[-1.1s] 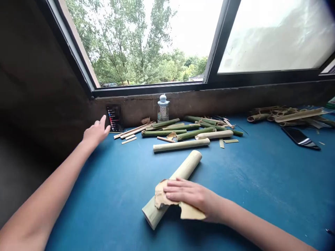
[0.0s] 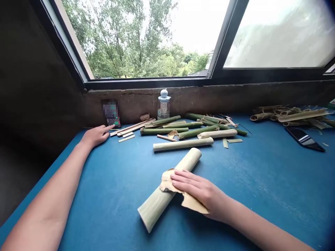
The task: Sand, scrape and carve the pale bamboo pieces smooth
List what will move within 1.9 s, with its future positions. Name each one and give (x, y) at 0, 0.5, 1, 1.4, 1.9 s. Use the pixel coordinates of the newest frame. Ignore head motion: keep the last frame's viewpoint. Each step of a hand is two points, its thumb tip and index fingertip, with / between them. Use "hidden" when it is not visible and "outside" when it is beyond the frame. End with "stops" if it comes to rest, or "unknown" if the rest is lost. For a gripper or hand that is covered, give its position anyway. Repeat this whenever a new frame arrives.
torn sandpaper sheet: (183, 191) (189, 171) (182, 196) (184, 201) (187, 194)
left hand: (109, 132)/(113, 125) (107, 133)/(114, 128) (110, 133)/(116, 127) (115, 131)/(116, 126) (117, 130)/(118, 124)
right hand: (188, 192)/(176, 177) (191, 182)/(178, 170) (187, 196)/(175, 181) (187, 204)/(174, 186) (190, 198)/(177, 181)

